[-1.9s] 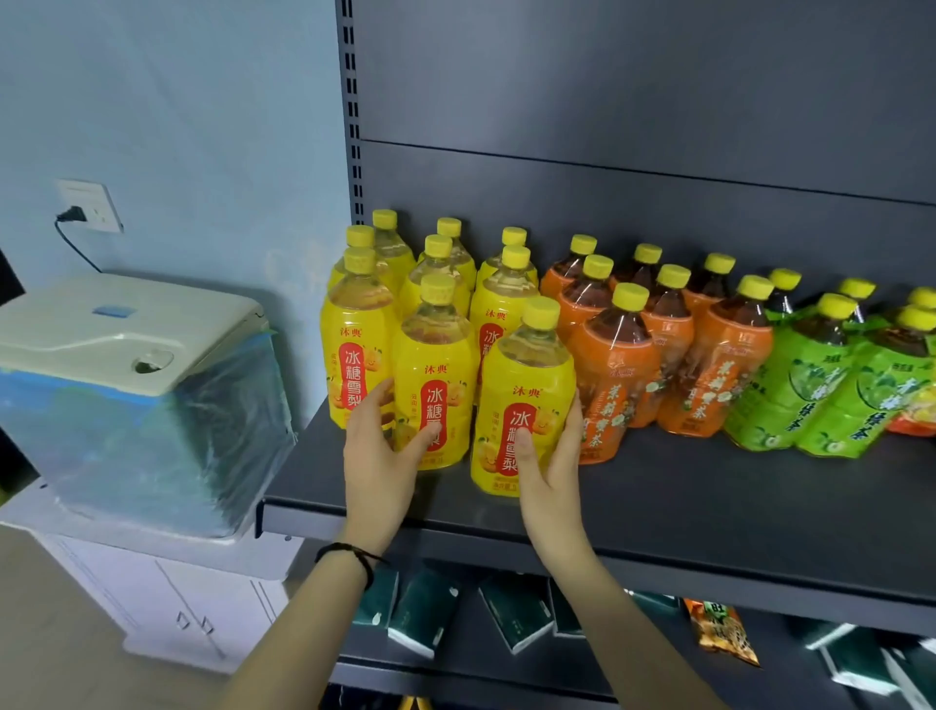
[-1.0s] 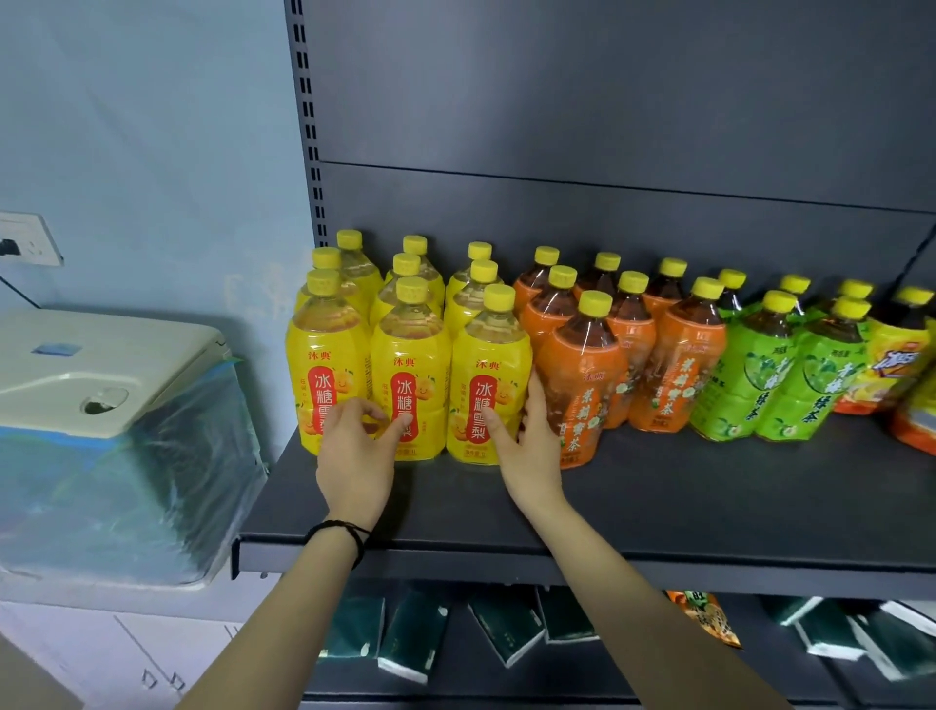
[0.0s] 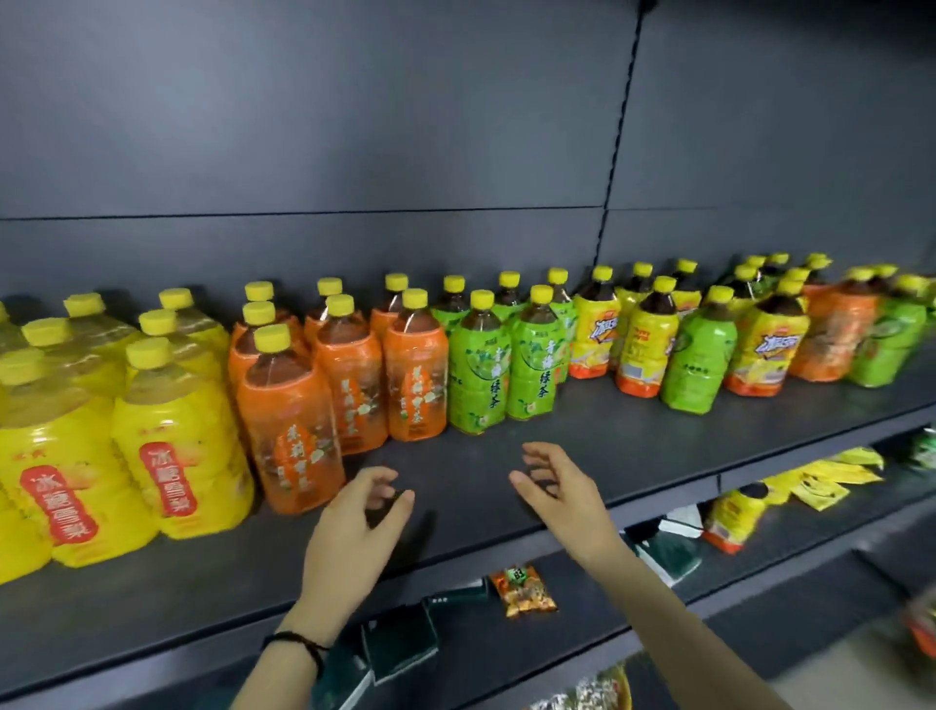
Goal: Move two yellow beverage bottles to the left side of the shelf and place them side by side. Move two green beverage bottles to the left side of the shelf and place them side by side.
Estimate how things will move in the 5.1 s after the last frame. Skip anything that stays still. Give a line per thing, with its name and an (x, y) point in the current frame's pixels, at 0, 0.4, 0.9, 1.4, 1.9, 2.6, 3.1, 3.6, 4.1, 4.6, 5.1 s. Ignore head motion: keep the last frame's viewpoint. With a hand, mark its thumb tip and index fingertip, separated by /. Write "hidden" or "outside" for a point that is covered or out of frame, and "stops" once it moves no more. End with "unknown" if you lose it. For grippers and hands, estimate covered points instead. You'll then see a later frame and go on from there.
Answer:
green tea bottle: (701, 356) (701, 356) (701, 356) (696, 347) (727, 360) (798, 374) (793, 375) (823, 368) (807, 373) (739, 391) (589, 401)
green tea bottle: (888, 337) (888, 337) (888, 337) (888, 337) (888, 337) (892, 331) (896, 335) (906, 349) (874, 354) (795, 368) (669, 374)
left hand: (409, 493)/(401, 478) (609, 461)/(591, 442) (682, 400)/(663, 380) (751, 366)/(679, 342) (768, 362)/(719, 340) (849, 378)/(784, 356) (856, 376)/(766, 360) (876, 359)/(796, 348) (845, 359)/(778, 350) (774, 377)/(701, 363) (610, 387)/(548, 375)
right hand: (512, 474)/(520, 447) (720, 455)/(717, 435) (741, 387)/(740, 370) (733, 333)/(714, 321) (759, 348)/(742, 336) (873, 350)/(908, 344) (893, 344)/(911, 331) (929, 347)/(899, 334) (920, 349)/(863, 335) (824, 361)/(786, 338) (696, 368)/(670, 343)

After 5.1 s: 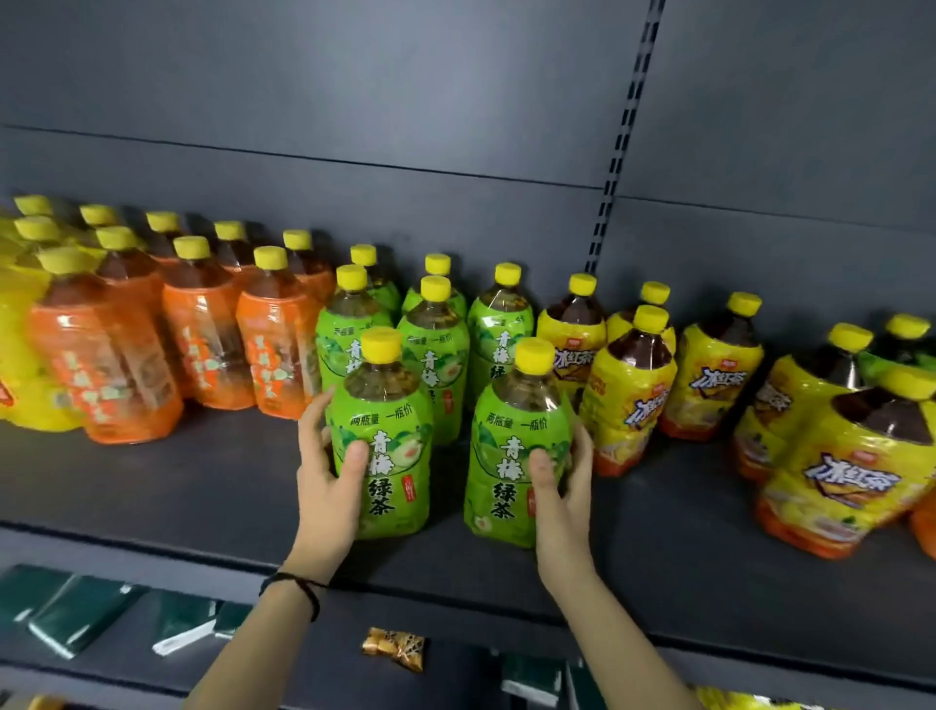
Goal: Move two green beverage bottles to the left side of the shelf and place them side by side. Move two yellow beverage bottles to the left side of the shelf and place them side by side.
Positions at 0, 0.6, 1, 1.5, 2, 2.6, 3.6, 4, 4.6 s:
green tea bottle: (382, 444) (370, 406) (362, 399) (353, 396) (335, 399) stops
green tea bottle: (519, 451) (497, 391) (503, 379) stops
yellow iced tea bottle: (629, 398) (629, 398) (629, 398) (629, 398) (629, 398) (624, 396) (620, 417) (613, 412) (592, 400)
yellow iced tea bottle: (856, 468) (856, 468) (856, 468) (856, 468) (856, 468) (848, 455) (733, 438) (695, 420) (674, 411)
left hand: (365, 432)/(337, 389) (365, 433)/(329, 368) (371, 439)/(316, 364) (362, 442)/(313, 358) (352, 453)/(306, 435) (650, 422)/(576, 376) (658, 450)/(593, 396) (623, 442)/(588, 389) (609, 425)/(550, 385)
right hand: (529, 457)/(566, 407) (502, 380)/(544, 358) (514, 369)/(551, 351) (511, 373)/(549, 350) (579, 438)/(583, 424) (809, 502)/(855, 494) (745, 463)/(779, 422) (699, 443)/(736, 405) (677, 434)/(708, 397)

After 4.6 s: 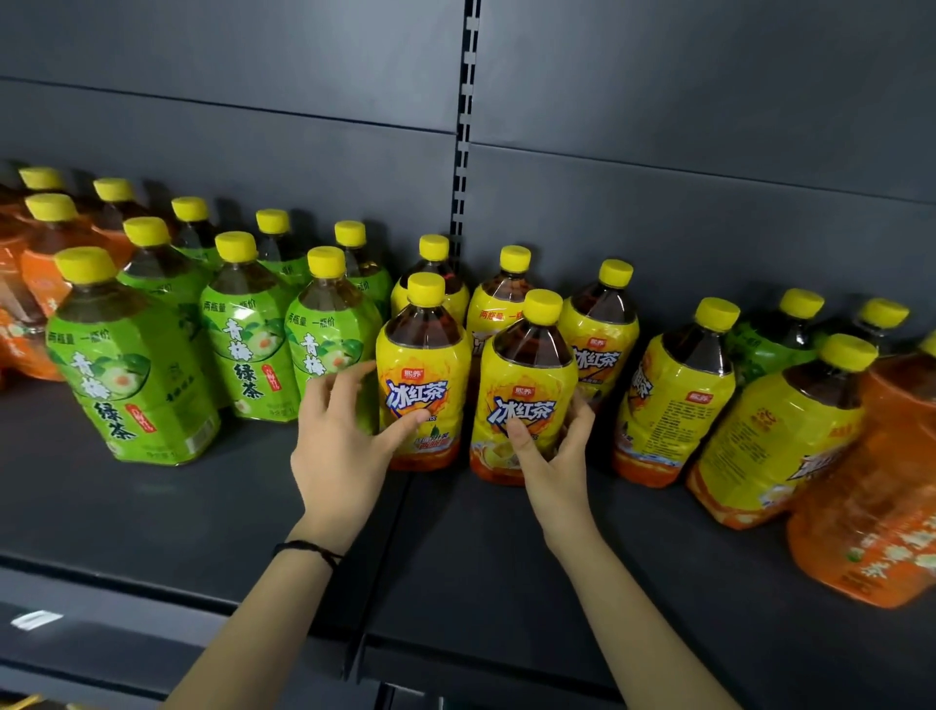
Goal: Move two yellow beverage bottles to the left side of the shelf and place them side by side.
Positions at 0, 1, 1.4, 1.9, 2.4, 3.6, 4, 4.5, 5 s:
yellow iced tea bottle: (423, 381) (420, 363) (417, 356) stops
yellow iced tea bottle: (524, 395) (507, 375) stops
yellow iced tea bottle: (676, 400) (676, 400) (676, 400) (676, 400) (686, 406) (680, 444) (650, 459) (475, 459) (415, 436)
yellow iced tea bottle: (780, 439) (780, 439) (780, 439) (780, 439) (813, 444) (789, 453) (761, 457) (659, 457) (633, 437)
left hand: (429, 410)/(372, 363) (431, 413)/(377, 383) (417, 433)/(401, 441) (642, 434)/(615, 390) (701, 414)/(639, 374) (745, 505)/(629, 415) (708, 523)/(621, 431) (519, 536)/(458, 438) (438, 498)/(392, 397)
right hand: (509, 422)/(561, 380) (492, 397)/(549, 357) (573, 448)/(572, 430) (767, 505)/(834, 467) (774, 484)/(850, 445) (769, 493)/(818, 469) (763, 488)/(773, 434) (657, 489)/(688, 433) (627, 461)/(665, 420)

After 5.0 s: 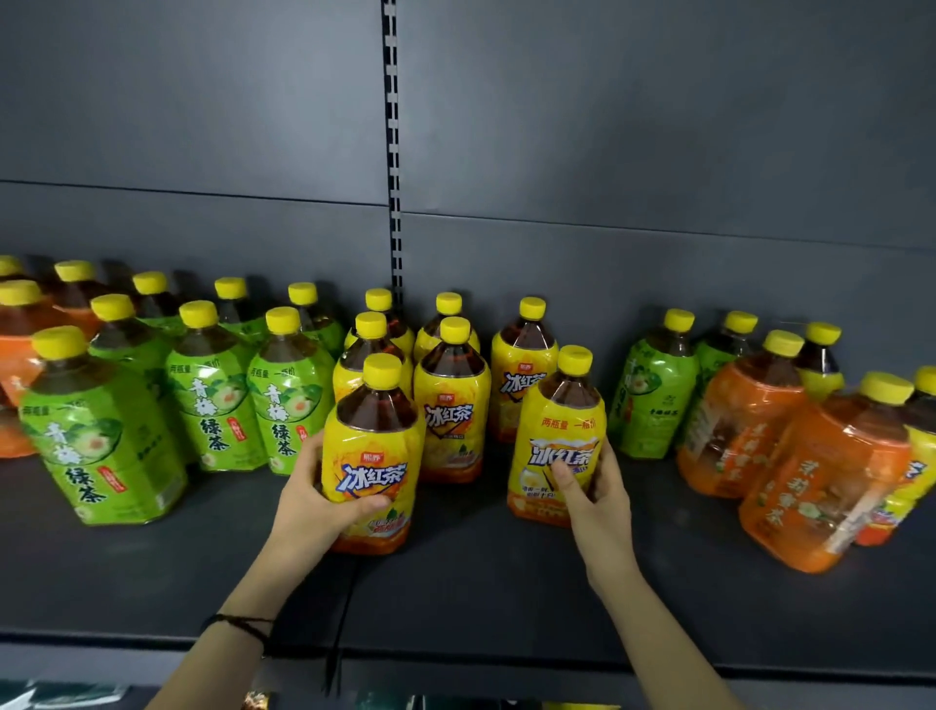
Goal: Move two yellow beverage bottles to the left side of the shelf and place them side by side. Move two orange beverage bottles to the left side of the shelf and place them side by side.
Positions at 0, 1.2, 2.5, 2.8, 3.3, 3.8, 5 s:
yellow iced tea bottle: (371, 461) (362, 442) (362, 452) stops
yellow iced tea bottle: (557, 442) (527, 410) (516, 413) stops
orange tea bottle: (740, 420) (740, 420) (740, 420) (750, 411) (751, 454) (898, 676) hidden
orange tea bottle: (828, 479) (828, 479) (816, 476) (838, 477) (843, 482) (911, 570) outside
left hand: (395, 511)/(350, 432) (376, 483)/(344, 436) (747, 469)/(694, 421) (773, 431)/(713, 393) (797, 475)/(705, 444) outside/(804, 657) unknown
right hand: (553, 462)/(584, 425) (527, 442)/(549, 425) (811, 503)/(882, 477) (846, 509)/(904, 468) (856, 519)/(914, 474) outside outside

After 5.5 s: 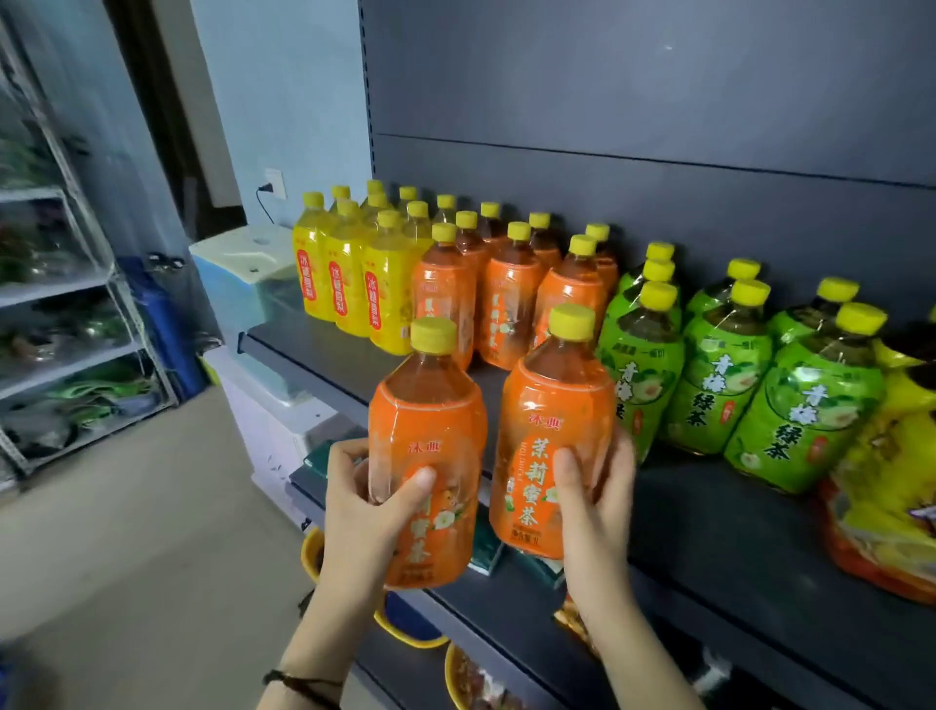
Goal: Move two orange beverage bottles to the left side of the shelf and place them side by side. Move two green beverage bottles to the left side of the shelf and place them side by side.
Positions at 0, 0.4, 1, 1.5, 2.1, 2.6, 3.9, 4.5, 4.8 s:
orange tea bottle: (426, 461) (447, 367) (474, 327) (489, 315) stops
orange tea bottle: (553, 439) (540, 379) (529, 349) (549, 345) stops
left hand: (448, 483)/(392, 447) (455, 379)/(427, 369) (476, 336)/(449, 316) (484, 338)/(462, 313) (471, 338)/(453, 330) (475, 385)/(469, 381) outside outside outside
right hand: (562, 458)/(605, 400) (526, 383)/(579, 351) (509, 353)/(581, 343) (531, 347)/(588, 342) (535, 349)/(594, 332) (544, 391)/(565, 381) outside outside outside

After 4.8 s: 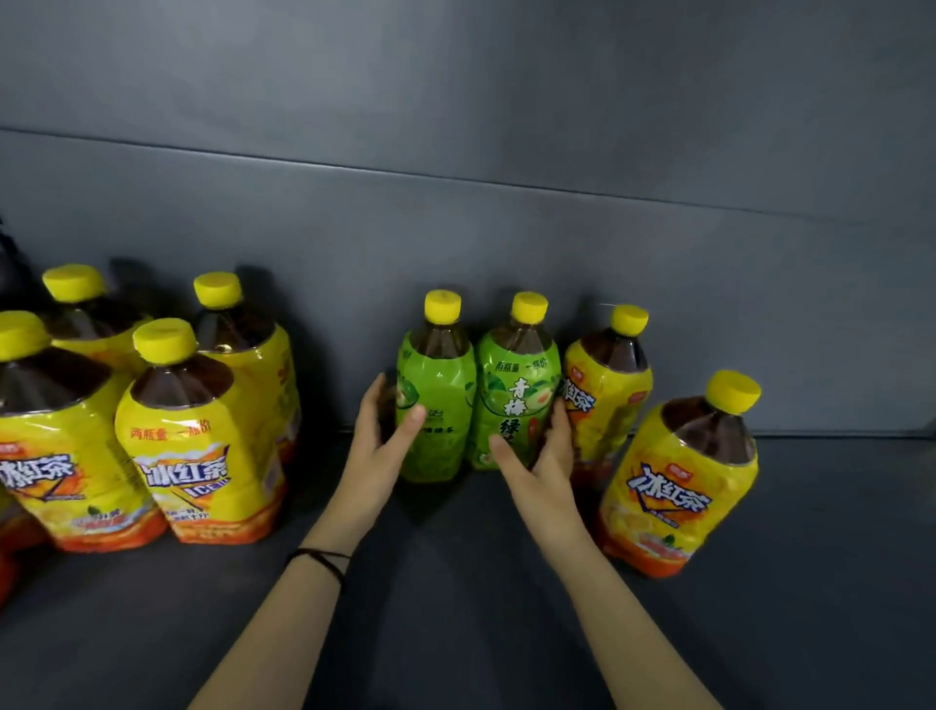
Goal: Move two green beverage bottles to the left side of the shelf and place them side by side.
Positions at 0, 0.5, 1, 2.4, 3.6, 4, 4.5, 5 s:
green tea bottle: (436, 395) (428, 420) (429, 428) hidden outside outside outside outside
green tea bottle: (515, 388) (513, 396) (512, 397) hidden outside outside outside outside
left hand: (430, 407)/(393, 371) (443, 450)/(386, 404) (461, 456)/(402, 407) unknown
right hand: (484, 434)/(551, 391) (489, 421)/(542, 392) (485, 420)/(529, 380) unknown

